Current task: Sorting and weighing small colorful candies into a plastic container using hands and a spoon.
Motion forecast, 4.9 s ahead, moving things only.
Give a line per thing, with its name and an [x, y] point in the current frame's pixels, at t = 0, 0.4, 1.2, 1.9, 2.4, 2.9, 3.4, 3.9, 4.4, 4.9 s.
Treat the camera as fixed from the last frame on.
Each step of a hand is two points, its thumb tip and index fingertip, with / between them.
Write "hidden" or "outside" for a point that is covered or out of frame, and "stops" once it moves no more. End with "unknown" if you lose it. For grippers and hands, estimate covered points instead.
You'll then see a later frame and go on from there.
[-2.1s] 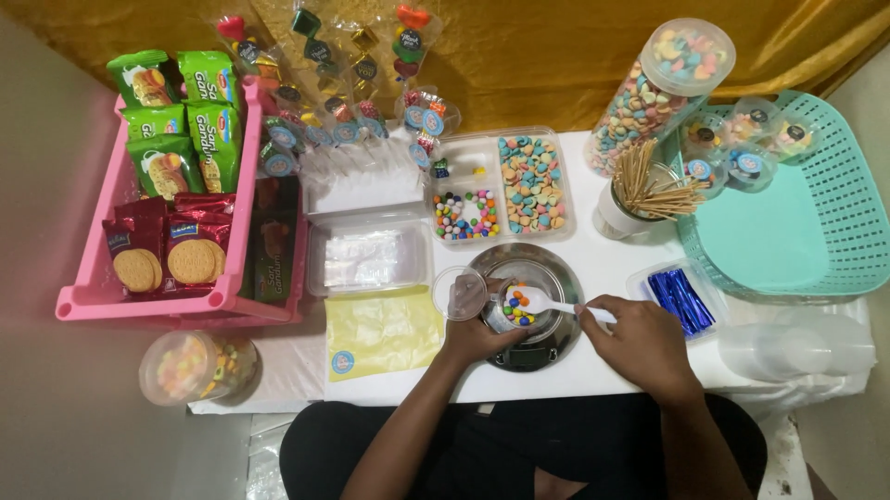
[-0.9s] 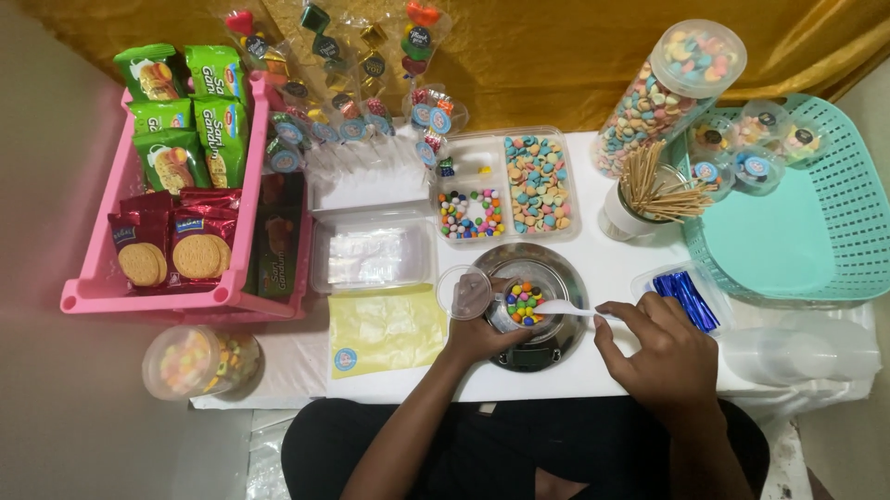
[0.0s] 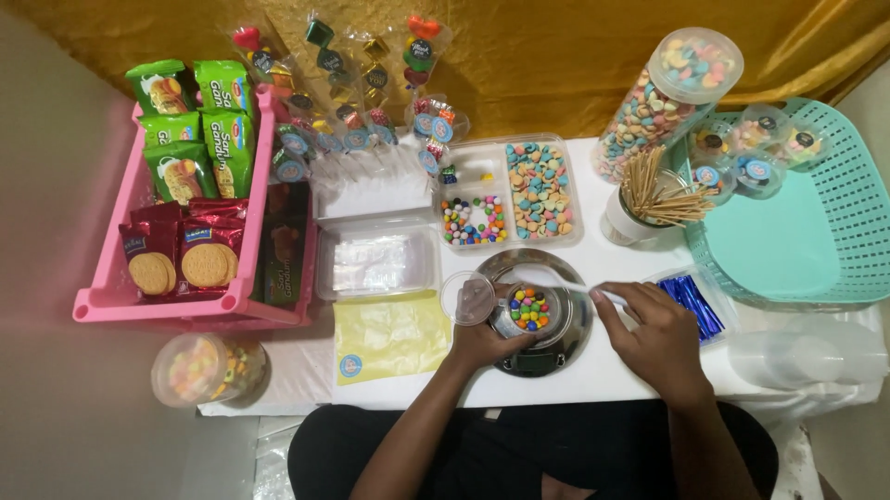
white plastic spoon: [578, 289] [517, 223] [507, 213] [507, 208] [567, 291] [572, 308] [578, 311] stops
right hand: [595, 299]/[599, 292] [532, 229]/[542, 230] [520, 211]/[524, 210] [524, 208]/[529, 209] [598, 290]/[593, 288] [596, 315]/[594, 310] [597, 322]/[600, 315] [592, 322]/[598, 314] [598, 321]/[599, 308] [595, 317]/[598, 302]

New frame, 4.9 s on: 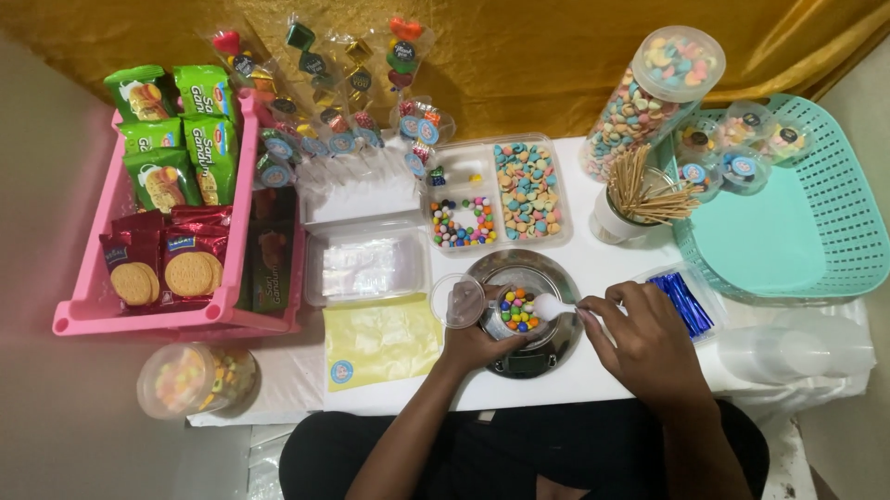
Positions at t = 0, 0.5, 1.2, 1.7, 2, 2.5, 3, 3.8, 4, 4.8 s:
white plastic spoon: [570, 308] [568, 308] [530, 227] [495, 208] [493, 211] [489, 215] [492, 220] [553, 291] [553, 295] [496, 236]
right hand: [584, 315]/[587, 300] [584, 316]/[587, 301] [543, 232]/[552, 232] [503, 208]/[511, 207] [508, 204]/[516, 207] [501, 211]/[509, 213] [512, 213]/[517, 218] [576, 290]/[580, 290] [580, 296]/[586, 294] [515, 236]/[515, 231]

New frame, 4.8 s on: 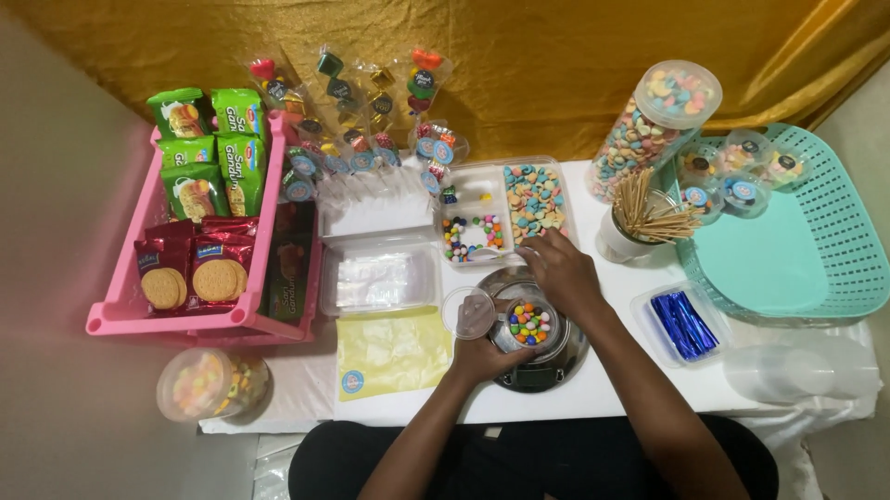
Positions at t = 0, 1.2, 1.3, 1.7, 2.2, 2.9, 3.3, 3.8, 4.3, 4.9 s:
white plastic spoon: [505, 253] [498, 235] [498, 231] [503, 233] [503, 233] [502, 230] [528, 255] [563, 308] [569, 317] [577, 327]
right hand: [523, 253]/[522, 249] [507, 239]/[509, 240] [508, 234]/[512, 232] [517, 233]/[520, 233] [521, 230]/[524, 230] [519, 224]/[519, 226] [551, 246]/[552, 250] [587, 308]/[584, 305] [603, 317]/[607, 317] [603, 324]/[608, 327]

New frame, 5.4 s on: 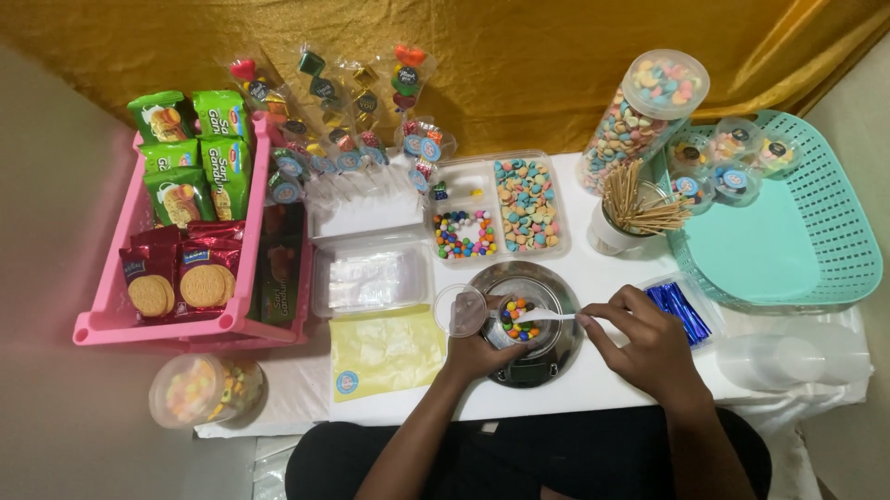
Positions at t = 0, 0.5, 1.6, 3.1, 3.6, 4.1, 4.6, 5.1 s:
white plastic spoon: [556, 315] [559, 313] [549, 310] [547, 251] [490, 226] [490, 223] [520, 247] [563, 303]
right hand: [584, 318]/[586, 318] [581, 316]/[588, 318] [575, 311]/[577, 310] [564, 252]/[568, 249] [493, 229]/[509, 238] [505, 224]/[512, 223] [540, 250]/[544, 249] [582, 302]/[590, 299]

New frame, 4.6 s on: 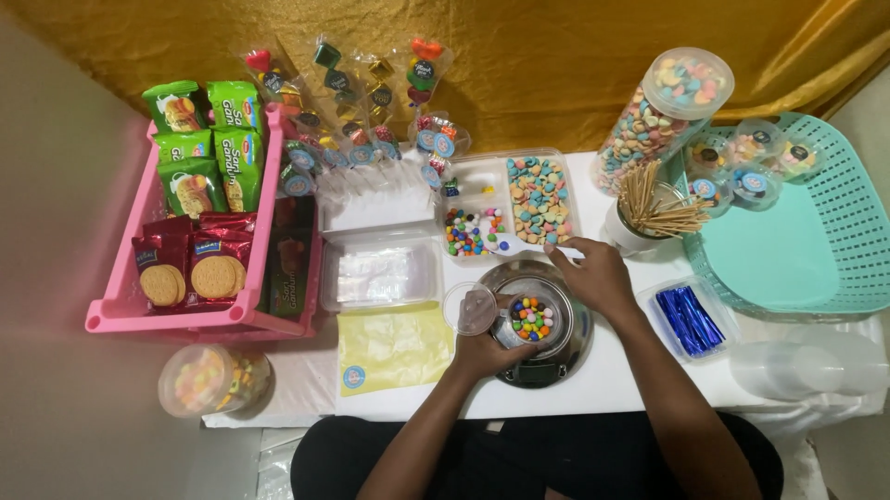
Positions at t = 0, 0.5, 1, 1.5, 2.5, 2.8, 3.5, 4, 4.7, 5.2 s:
white plastic spoon: [533, 247] [575, 305] [568, 310] [571, 310] [569, 317] [570, 318] [576, 308] [576, 311] [533, 240] [496, 223]
right hand: [552, 251]/[557, 249] [595, 305]/[603, 302] [592, 316]/[601, 310] [603, 314]/[611, 312] [594, 319]/[603, 323] [594, 322]/[604, 324] [597, 312]/[605, 309] [597, 314]/[606, 311] [547, 246]/[550, 245] [506, 227]/[515, 229]

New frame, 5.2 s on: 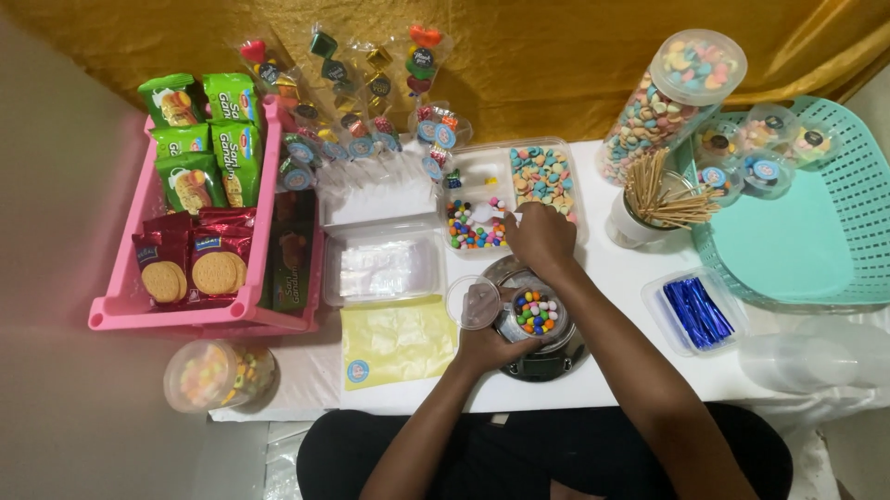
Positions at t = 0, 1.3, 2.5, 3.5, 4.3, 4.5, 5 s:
white plastic spoon: [499, 214] [575, 295] [576, 310] [512, 210] [510, 212] [512, 210] [542, 246]
right hand: [510, 218]/[519, 220] [600, 297]/[601, 295] [607, 314]/[611, 313] [523, 204]/[524, 201] [527, 196]/[530, 191] [530, 196]/[534, 191] [561, 233]/[561, 232]

